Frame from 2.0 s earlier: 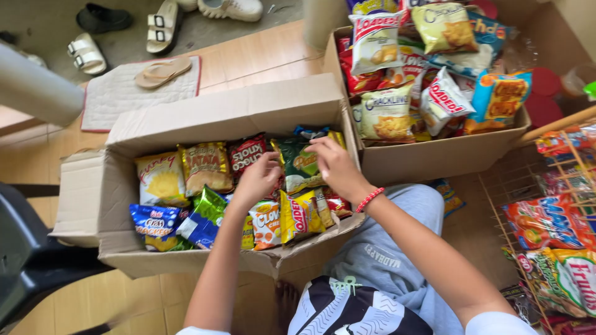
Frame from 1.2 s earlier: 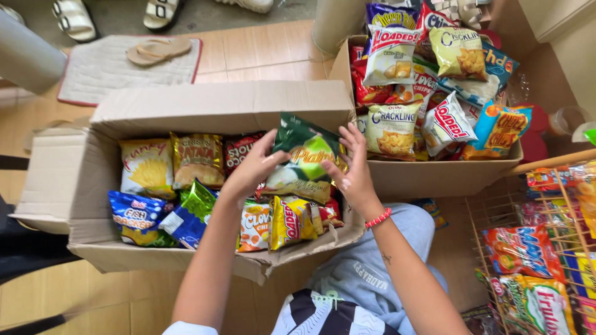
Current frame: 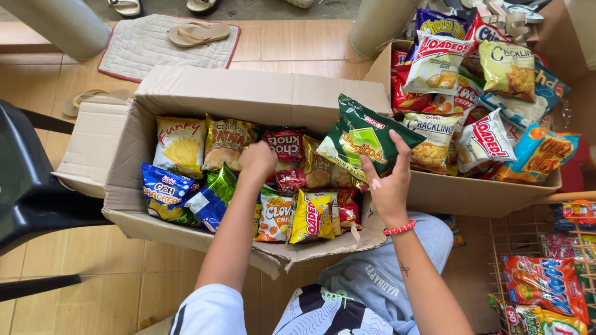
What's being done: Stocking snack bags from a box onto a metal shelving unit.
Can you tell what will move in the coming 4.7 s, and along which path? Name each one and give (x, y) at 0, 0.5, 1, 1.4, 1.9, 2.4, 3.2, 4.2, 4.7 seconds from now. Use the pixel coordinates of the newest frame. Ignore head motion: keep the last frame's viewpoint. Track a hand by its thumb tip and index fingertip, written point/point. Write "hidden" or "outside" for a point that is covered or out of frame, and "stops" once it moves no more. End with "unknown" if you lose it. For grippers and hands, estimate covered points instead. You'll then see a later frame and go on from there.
dark green Piattos bag: (367, 143) (364, 142) (380, 148) (526, 232) outside outside hidden outside outside
red and white Clover Chips bag: (285, 163) (286, 156) (262, 164) (395, 214) outside outside outside outside outside
red Choco Knots bag: (284, 147) (264, 134) (285, 120) (297, 112) stops
left hand: (271, 147)/(266, 150) (293, 159)/(282, 149) (265, 178)/(255, 156) (328, 185)/(343, 183) (509, 274)/(508, 288) (574, 307)/(561, 317) outside outside outside
right hand: (362, 156)/(391, 132) (360, 154)/(390, 130) (375, 163)/(410, 132) (505, 240)/outside outside outside unknown

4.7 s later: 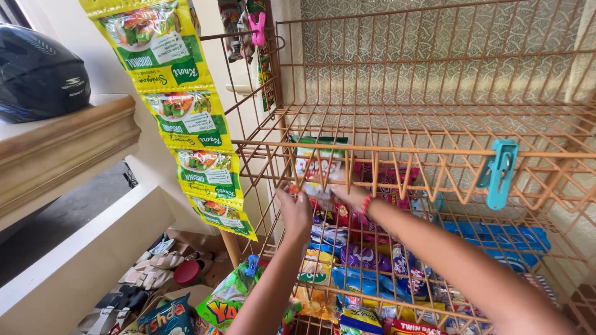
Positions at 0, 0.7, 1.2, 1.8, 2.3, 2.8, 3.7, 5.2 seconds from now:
red and white Clover Chips bag: (319, 169) (308, 174) (306, 138) stops
gold Crispy Patata bag: outside outside outside outside outside outside outside (301, 162)
gold Crispy Patata bag: outside outside outside outside outside outside outside (280, 249)
left hand: (302, 194)/(289, 185) (317, 220)/(310, 195) (318, 212)/(314, 204) outside outside outside outside (250, 240)/(258, 223)
right hand: (321, 179)/(326, 178) (315, 187)/(311, 174) (323, 214)/(314, 191) outside outside outside outside (312, 169)/(326, 155)

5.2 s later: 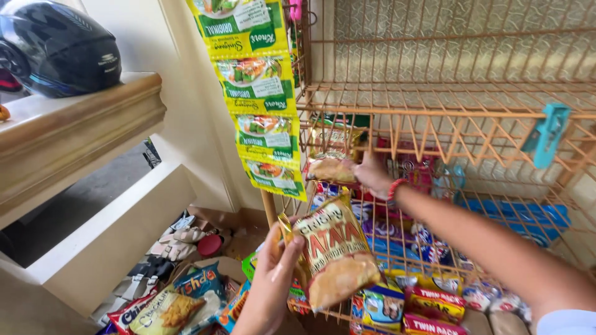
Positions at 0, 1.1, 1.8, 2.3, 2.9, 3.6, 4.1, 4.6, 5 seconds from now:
gold Crispy Patata bag: (333, 154) (326, 155) (348, 143) stops
gold Crispy Patata bag: (333, 251) (337, 242) (349, 181) (342, 165) (335, 162) (328, 126) stops
left hand: (297, 239)/(300, 220) (306, 224)/(309, 210) (337, 159)/(325, 141) (334, 179)/(336, 169) (319, 187)/(319, 158) outside/(303, 287) outside outside outside
right hand: (343, 162)/(357, 146) (317, 188)/(300, 170) (359, 182)/(360, 177) (346, 187)/(349, 171) (342, 188)/(341, 171) (334, 264)/(333, 255) outside outside outside

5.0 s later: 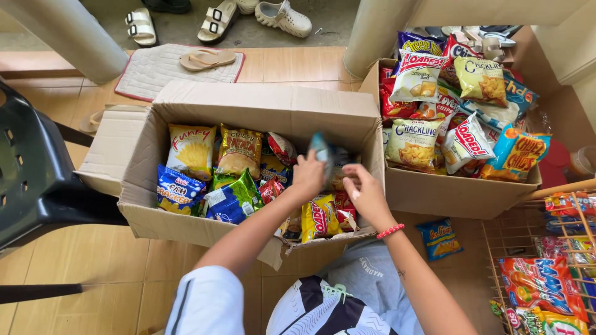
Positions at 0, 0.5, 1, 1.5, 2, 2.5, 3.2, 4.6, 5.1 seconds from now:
light blue Funky bag: (321, 156) (342, 174) (350, 179) (448, 182) outside outside outside outside outside
gold Crispy Patata bag: (239, 152) (239, 152) (250, 150) (357, 145) outside outside outside outside outside
left hand: (319, 177)/(319, 168) (310, 180)/(310, 174) (254, 153)/(238, 147) (347, 128)/(350, 102) outside outside outside outside outside
right hand: (345, 177)/(346, 168) (341, 169)/(345, 160) (360, 170)/(363, 158) (465, 178)/(470, 161) outside outside outside outside outside

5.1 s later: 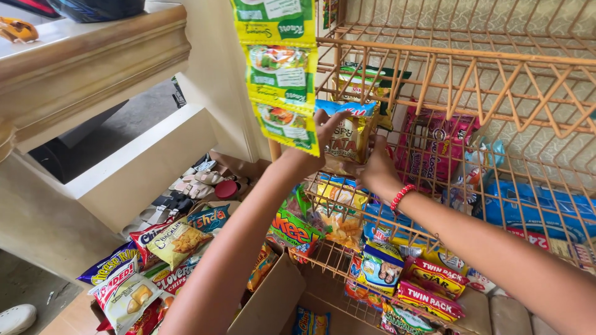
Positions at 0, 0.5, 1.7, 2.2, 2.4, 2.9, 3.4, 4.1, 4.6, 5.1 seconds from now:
gold Crispy Patata bag: (346, 142) (346, 140) (339, 151) (355, 127) stops
yellow Funky bag: outside outside outside outside outside outside outside outside outside (336, 293)
orange and white Clover Chips bag: outside outside outside outside outside outside outside outside outside (243, 303)
left hand: (318, 149)/(349, 110) (329, 152)/(348, 108) (308, 161)/(320, 150) (258, 248)/(282, 225) outside/(166, 328) outside outside outside outside outside/(192, 302)
right hand: (342, 164)/(368, 140) (337, 161)/(359, 136) (342, 191)/(333, 161) (298, 232)/(288, 218) (194, 333)/(182, 331) outside outside outside outside (349, 323)/(342, 263)

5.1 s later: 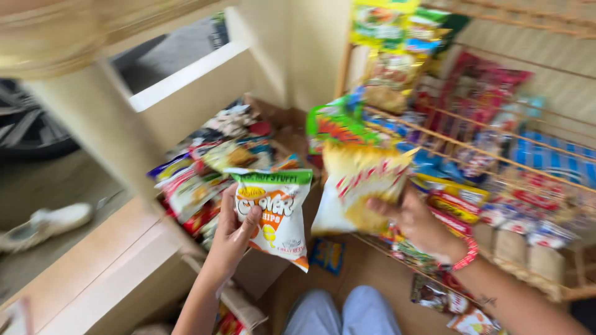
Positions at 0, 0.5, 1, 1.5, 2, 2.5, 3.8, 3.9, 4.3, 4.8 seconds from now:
yellow Funky bag: (361, 189) (435, 83) (380, 90) (376, 89) (376, 89) (376, 89) hidden hidden hidden hidden
orange and white Clover Chips bag: (271, 215) (336, 145) (342, 140) (469, 101) (466, 63) (459, 70) hidden hidden hidden hidden
left hand: (258, 208)/(249, 185) (326, 140)/(317, 124) (331, 136)/(321, 120) (457, 102)/(442, 70) (458, 106)/(457, 77) (443, 94)/(451, 75) (168, 302)/(175, 282) outside/(148, 314) outside outside
right hand: (371, 203)/(369, 169) (429, 101)/(450, 78) (383, 108)/(410, 79) (477, 128)/(480, 100) (475, 81)/(482, 73) (470, 82)/(471, 80) (185, 279)/(180, 276) (155, 314)/(154, 311) outside outside

